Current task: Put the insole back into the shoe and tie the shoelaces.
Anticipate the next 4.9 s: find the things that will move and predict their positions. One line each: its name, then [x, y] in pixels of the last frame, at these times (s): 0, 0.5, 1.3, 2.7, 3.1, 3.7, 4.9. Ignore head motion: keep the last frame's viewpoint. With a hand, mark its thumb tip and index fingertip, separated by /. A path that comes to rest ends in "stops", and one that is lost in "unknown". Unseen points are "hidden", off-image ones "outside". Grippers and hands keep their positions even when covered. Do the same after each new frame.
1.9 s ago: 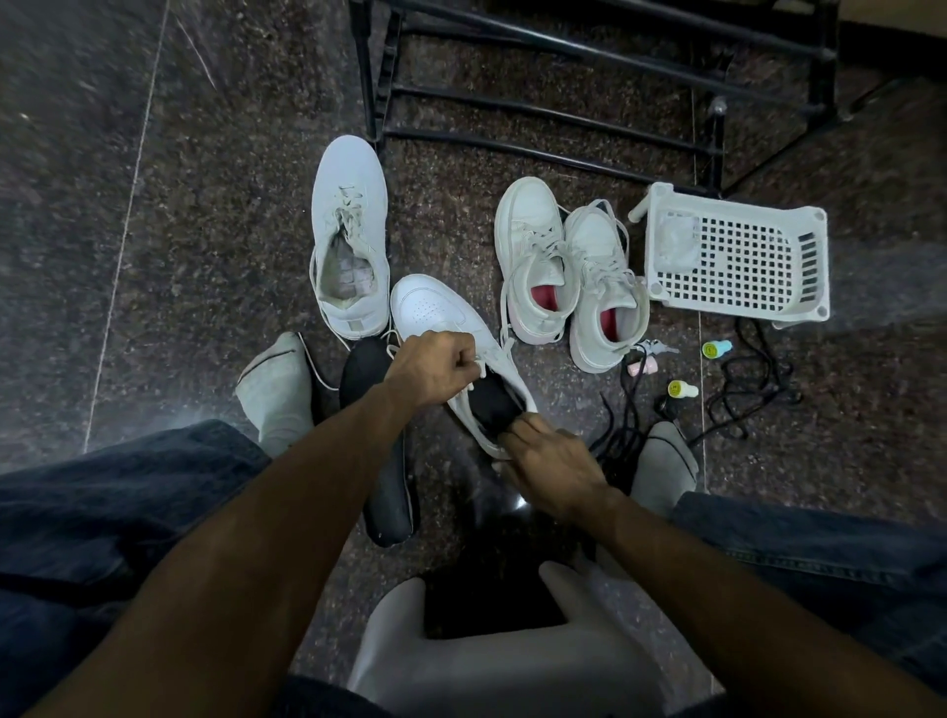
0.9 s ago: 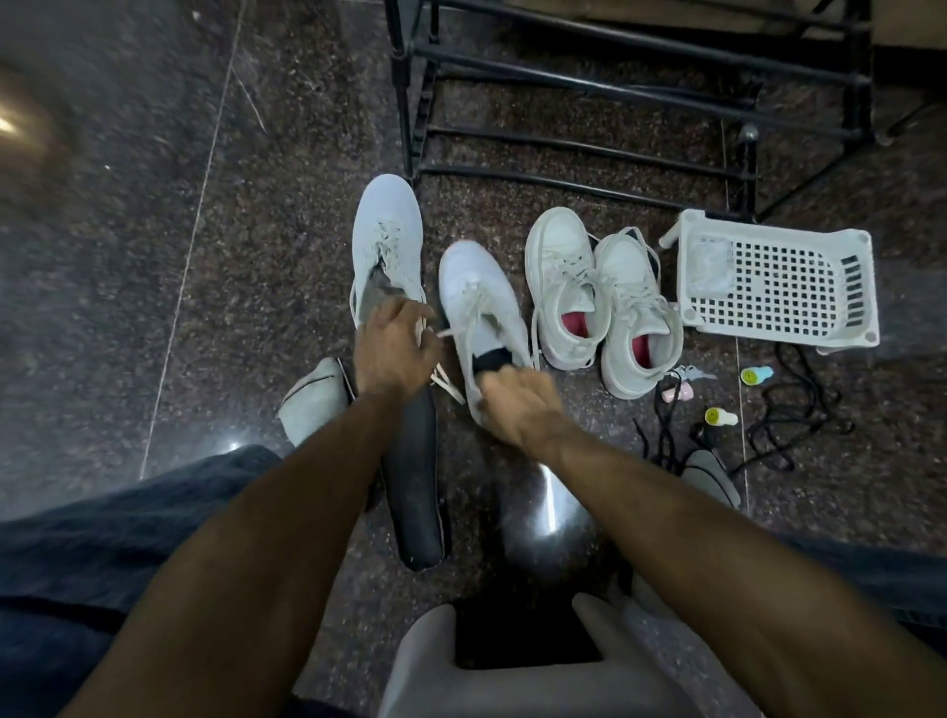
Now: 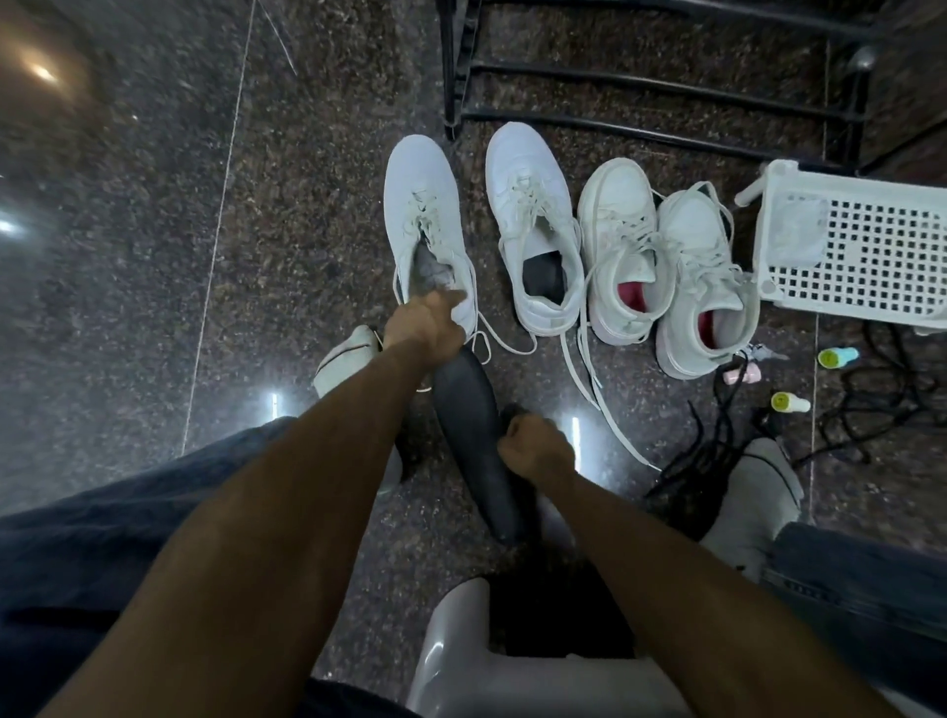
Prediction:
white sneaker (left foot): [429, 237] [479, 329] [479, 340] [483, 343] [484, 344] [486, 379] [486, 379]
black insole (left foot): [478, 441] [565, 452] [587, 390] [540, 344] [540, 345] [568, 424] [527, 426]
left hand: [450, 321]/[460, 285] [525, 417]/[522, 411] [468, 365]/[454, 369] [491, 398]/[483, 380] [493, 382]/[487, 385] [503, 362]/[486, 365] [518, 369]/[501, 377]
right hand: [506, 446]/[508, 443] [553, 489]/[599, 417] [565, 447]/[593, 388] [536, 397]/[569, 329] [533, 395]/[568, 330] [558, 464]/[599, 400] [531, 443]/[553, 386]

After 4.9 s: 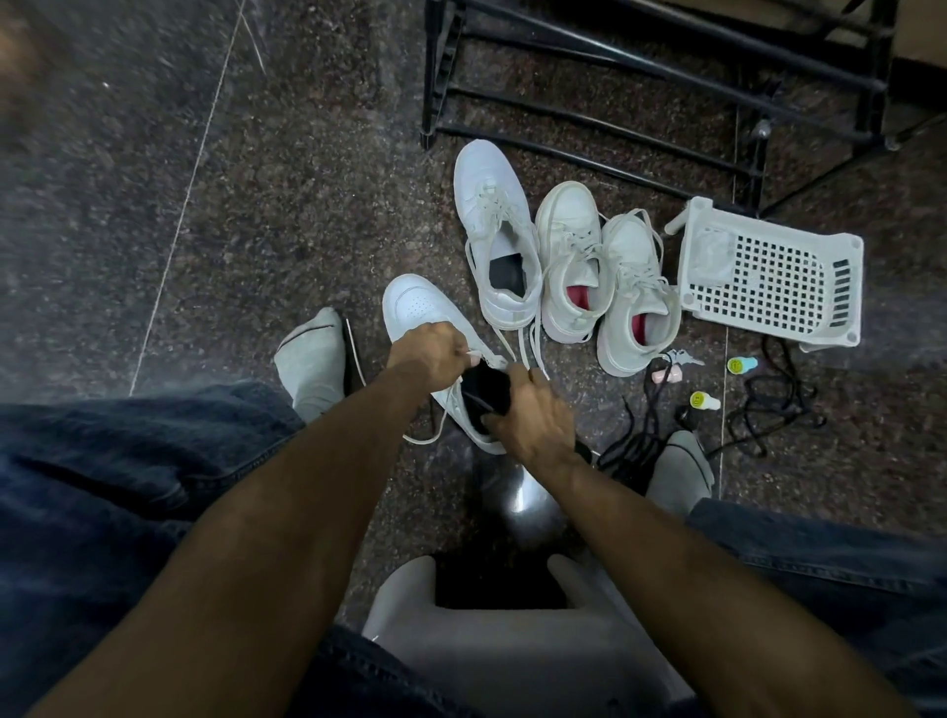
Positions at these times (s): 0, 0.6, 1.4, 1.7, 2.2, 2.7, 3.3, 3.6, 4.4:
right hand: [485, 418]/[508, 368] [488, 416]/[503, 361] [507, 389]/[508, 388] [507, 404]/[507, 404] [513, 410]/[515, 402] [517, 407]/[516, 399] [501, 431]/[508, 420] [506, 429]/[502, 412] [505, 431]/[499, 409]

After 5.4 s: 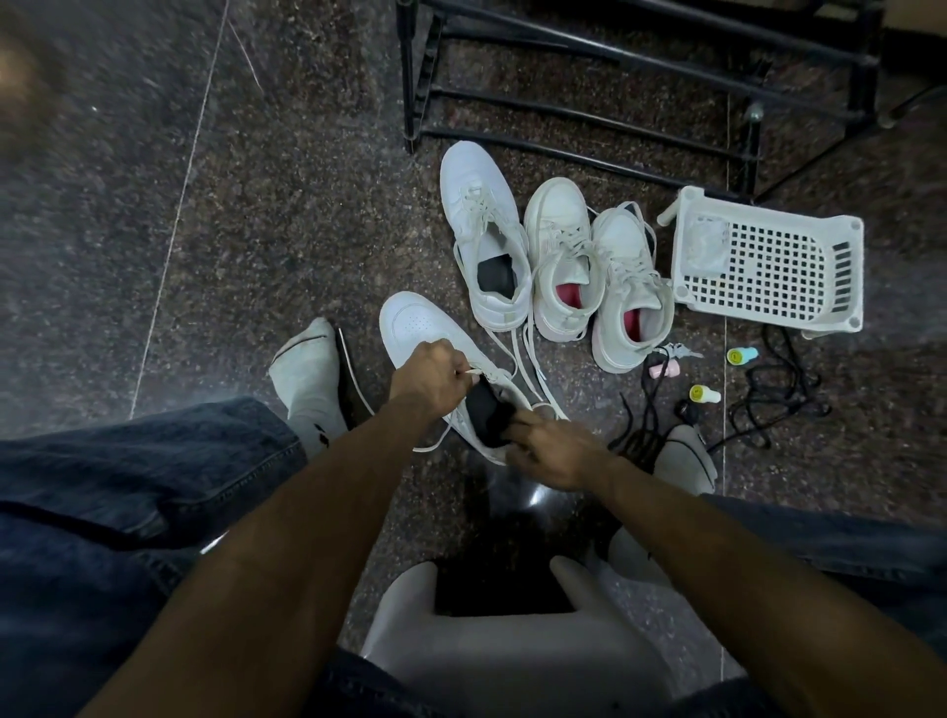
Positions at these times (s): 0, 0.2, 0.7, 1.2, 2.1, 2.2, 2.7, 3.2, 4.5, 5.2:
white sneaker (left foot): [450, 375] [459, 390] [460, 401] [463, 404] [476, 425] [478, 433] [486, 476] [490, 485] [479, 437] [469, 404]
black insole (left foot): [488, 412] [486, 459] stops
left hand: [475, 370]/[464, 375] [470, 394]/[463, 392] [451, 425]/[443, 399] [452, 436]/[441, 426] [415, 378]/[411, 400] [442, 346]/[439, 370] [535, 367]/[520, 409] [681, 325]/[615, 391] [416, 328]/[412, 346] [463, 430]/[461, 424]
right hand: [505, 456]/[508, 443] [485, 490]/[485, 470] [497, 441]/[501, 398] [505, 423]/[510, 434] [587, 429]/[582, 440] [577, 422]/[574, 434] [526, 334]/[521, 365] [520, 377]/[523, 392] [590, 314]/[615, 336] [506, 422]/[495, 411]

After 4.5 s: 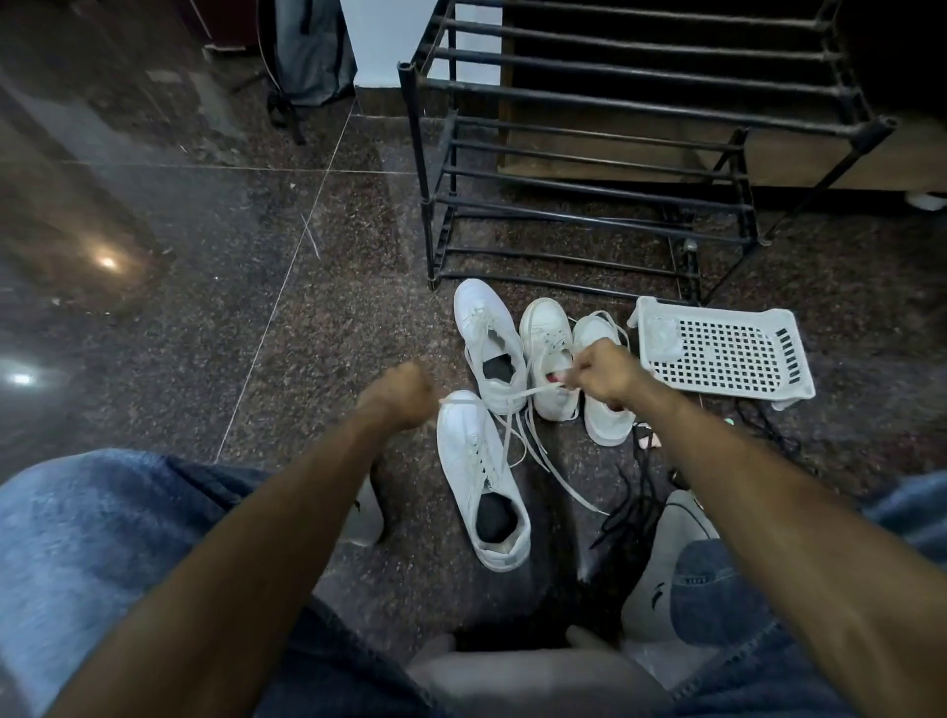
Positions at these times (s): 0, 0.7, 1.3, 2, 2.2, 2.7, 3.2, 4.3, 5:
left hand: [432, 394]/[430, 408] [474, 489]/[473, 487] [439, 453]/[443, 458] [464, 453]/[459, 426] [501, 474]/[509, 440] [496, 451]/[507, 463] [493, 448]/[503, 452] [479, 489]/[485, 484] [481, 471]/[485, 470]
right hand: [560, 377]/[579, 391] [511, 482]/[502, 475] [547, 476]/[534, 477] [528, 415]/[528, 421] [530, 409]/[528, 421] [515, 451]/[502, 431] [533, 475]/[512, 471] [492, 478]/[492, 478] [494, 482]/[489, 484]

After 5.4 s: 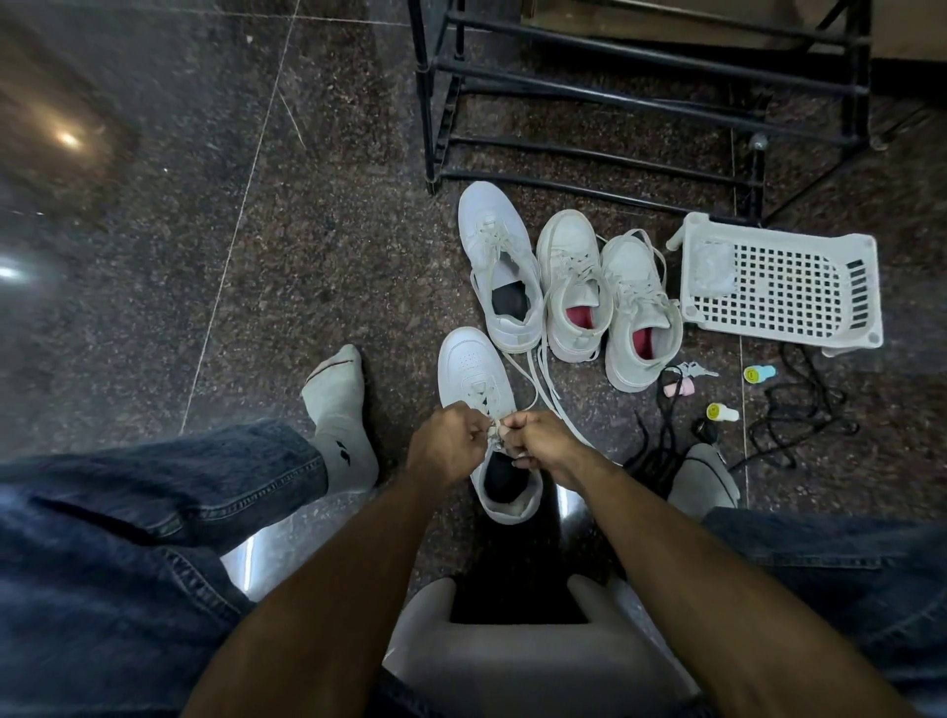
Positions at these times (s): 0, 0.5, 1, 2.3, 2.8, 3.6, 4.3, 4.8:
white sneaker (right foot): [500, 265] [500, 265] [500, 265] [500, 265] [498, 261] [509, 407] [510, 409] [518, 425]
white sneaker (left foot): [488, 423] [490, 429] [491, 428] [452, 371] [402, 284] [406, 303] stops
left hand: [479, 434]/[490, 427] [494, 440]/[483, 448] [485, 429]/[492, 441] [428, 394]/[423, 402] [386, 332]/[374, 321] [491, 439]/[491, 428] [430, 406]/[416, 399] [521, 344]/[523, 351]
right hand: [504, 440]/[498, 435] [505, 444]/[493, 439] [499, 436]/[495, 437] [490, 399]/[487, 388] [520, 346]/[507, 319] [545, 438]/[533, 427] [588, 440]/[588, 443] [548, 363]/[545, 374]

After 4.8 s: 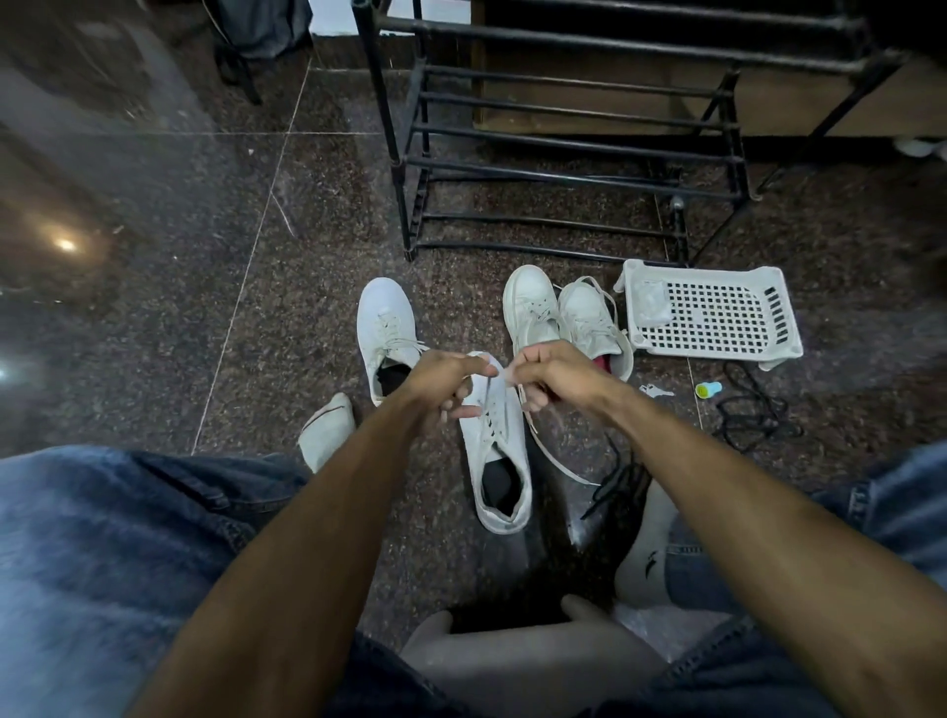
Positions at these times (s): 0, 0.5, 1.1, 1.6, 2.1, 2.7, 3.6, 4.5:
left hand: [489, 366]/[492, 375] [550, 342]/[533, 376] [562, 307]/[545, 347] [500, 252]/[496, 248] [519, 348]/[533, 335] [383, 400]/[359, 392] [474, 440]/[472, 443] [428, 428]/[427, 434]
right hand: [512, 378]/[510, 386] [505, 377]/[503, 429] [547, 307]/[547, 317] [514, 321]/[510, 349] [520, 327]/[521, 353] [630, 370]/[632, 378] [516, 434]/[515, 436] [553, 434]/[565, 433]

